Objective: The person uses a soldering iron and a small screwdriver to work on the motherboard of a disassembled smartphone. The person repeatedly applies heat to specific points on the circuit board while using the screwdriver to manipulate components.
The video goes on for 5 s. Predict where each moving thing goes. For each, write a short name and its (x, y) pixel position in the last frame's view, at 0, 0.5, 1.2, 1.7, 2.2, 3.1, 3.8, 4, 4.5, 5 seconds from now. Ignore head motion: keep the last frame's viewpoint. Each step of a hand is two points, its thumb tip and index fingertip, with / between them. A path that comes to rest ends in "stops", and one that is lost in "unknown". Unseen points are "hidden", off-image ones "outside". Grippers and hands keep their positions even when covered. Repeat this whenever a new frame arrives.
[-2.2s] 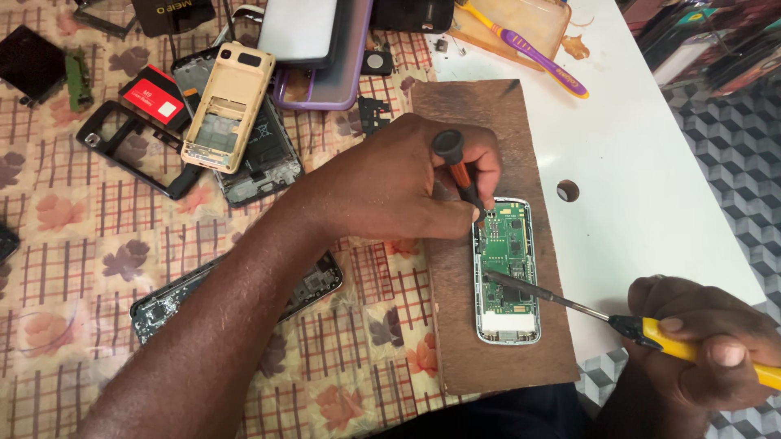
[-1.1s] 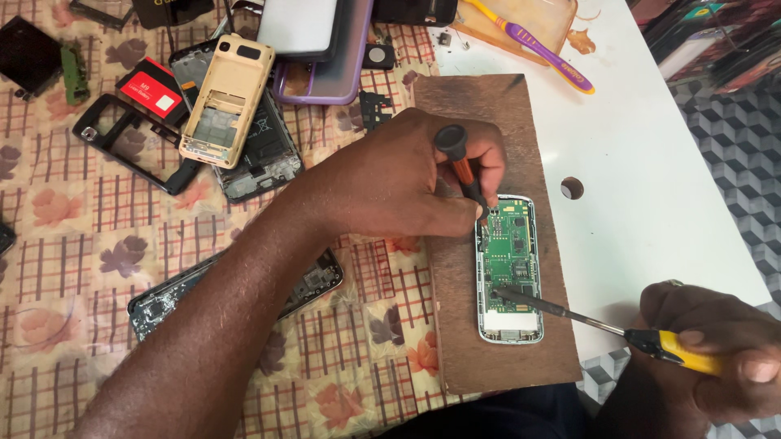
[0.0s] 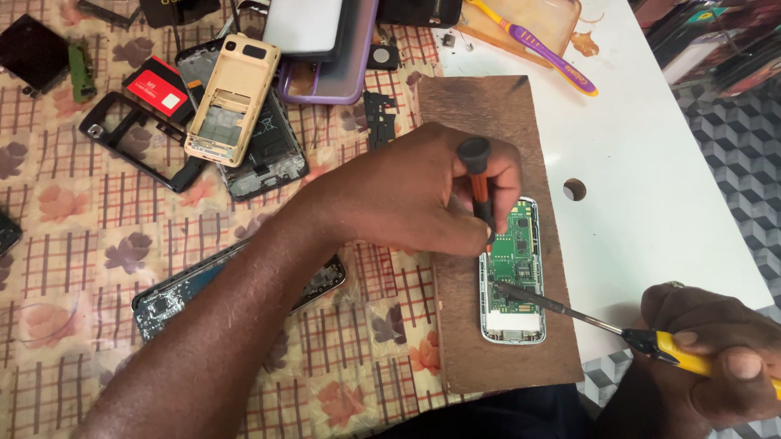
small orange and black screwdriver: (480, 189) (483, 196) (489, 197) (505, 227) (504, 227) (501, 228) (504, 232) (506, 230) (495, 198) (494, 204)
yellow-handled soldering iron: (646, 341) (645, 342) (655, 352) (663, 355) (670, 361) (673, 347) (663, 336) (659, 336) (652, 337) (635, 308)
left hand: (485, 241)/(494, 222) (488, 251)/(496, 229) (491, 250)/(500, 228) (496, 286)/(512, 260) (497, 279)/(515, 256) (497, 279)/(510, 258) (501, 283)/(515, 259) (494, 281)/(511, 259) (499, 238)/(504, 211) (496, 243)/(505, 219)
right hand: (722, 354)/(690, 340) (716, 345)/(696, 335) (653, 379)/(696, 349) (655, 370)/(697, 346) (753, 371)/(719, 361) (659, 339)/(642, 348) (674, 350)/(738, 353) (676, 332)/(716, 334) (668, 356)/(707, 345) (723, 347)/(697, 326)

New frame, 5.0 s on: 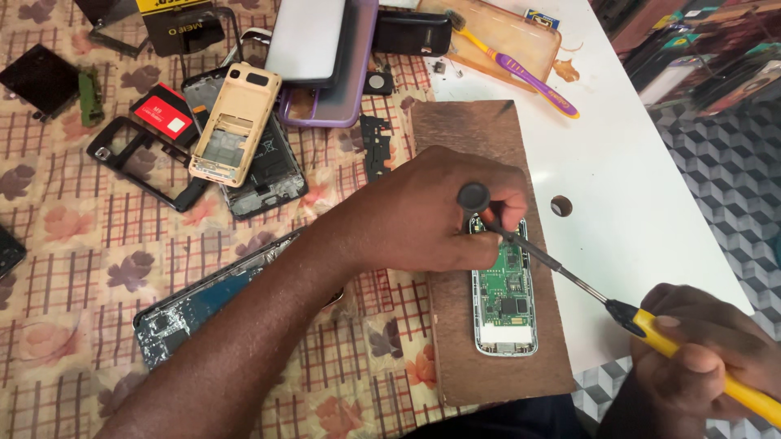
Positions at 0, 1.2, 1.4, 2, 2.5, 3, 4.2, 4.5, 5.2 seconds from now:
small orange and black screwdriver: (487, 215) (462, 164) (462, 168) (470, 174) (472, 180) (474, 181) (470, 172) (475, 182) (482, 196)
yellow-handled soldering iron: (626, 315) (621, 296) (625, 300) (633, 313) (631, 310) (631, 311) (638, 314) (637, 315) (637, 327)
left hand: (490, 252)/(497, 229) (479, 198)/(482, 175) (475, 205)/(481, 183) (490, 211)/(494, 191) (491, 214)/(495, 194) (493, 217)/(497, 198) (485, 206)/(489, 191) (486, 218)/(495, 200) (490, 239)/(499, 215)
right hand: (710, 351)/(686, 332) (676, 333)/(656, 305) (683, 332)/(663, 304) (677, 338)/(676, 314) (689, 337)/(671, 314) (686, 340)/(673, 315) (713, 339)/(683, 316) (713, 341)/(679, 320) (718, 356)/(675, 328)

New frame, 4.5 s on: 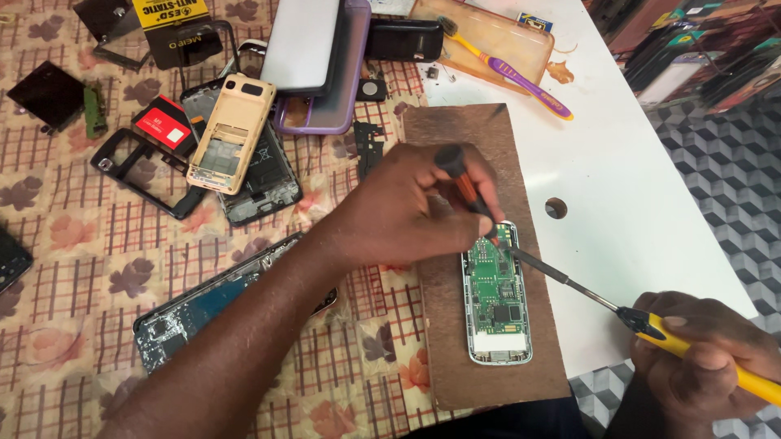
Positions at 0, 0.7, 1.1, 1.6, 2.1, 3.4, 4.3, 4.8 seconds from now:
small orange and black screwdriver: (467, 190) (474, 204) (475, 206) (475, 208) (473, 207) (486, 223) (483, 218) (483, 215)
yellow-handled soldering iron: (637, 321) (637, 333) (636, 334) (633, 331) (641, 335) (656, 352) (661, 360) (656, 361)
left hand: (478, 226)/(487, 208) (483, 246)/(492, 223) (486, 242)/(495, 224) (482, 249)/(495, 224) (485, 247)/(495, 223) (493, 263)/(502, 243) (491, 260)/(502, 239) (486, 257)/(503, 244)
right hand: (714, 346)/(680, 325) (718, 361)/(675, 333) (713, 349)/(679, 334) (707, 345)/(677, 325) (727, 348)/(683, 336) (736, 368)/(701, 359) (745, 380)/(699, 363) (729, 373)/(695, 359)

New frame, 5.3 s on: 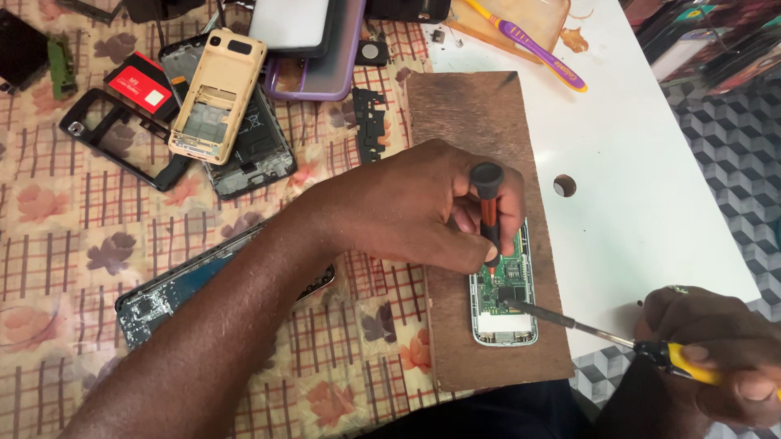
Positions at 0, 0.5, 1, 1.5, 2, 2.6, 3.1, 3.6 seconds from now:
small orange and black screwdriver: (489, 213) (489, 214) (491, 215) (489, 216) (485, 198) (459, 165) (461, 171) (456, 158)
yellow-handled soldering iron: (655, 352) (652, 351) (655, 353) (652, 352) (657, 352) (655, 355) (642, 308) (626, 306)
left hand: (485, 256)/(505, 242) (484, 258)/(504, 244) (487, 260)/(505, 246) (487, 260)/(504, 247) (491, 238)/(501, 225) (466, 209)/(482, 191) (472, 216)/(486, 197) (469, 199)/(481, 186)
right hand: (717, 377)/(685, 355) (738, 366)/(685, 349) (750, 367)/(694, 351) (709, 371)/(690, 347) (737, 359)/(700, 349) (743, 368)/(696, 352) (733, 324)/(686, 315) (709, 316)/(674, 307)

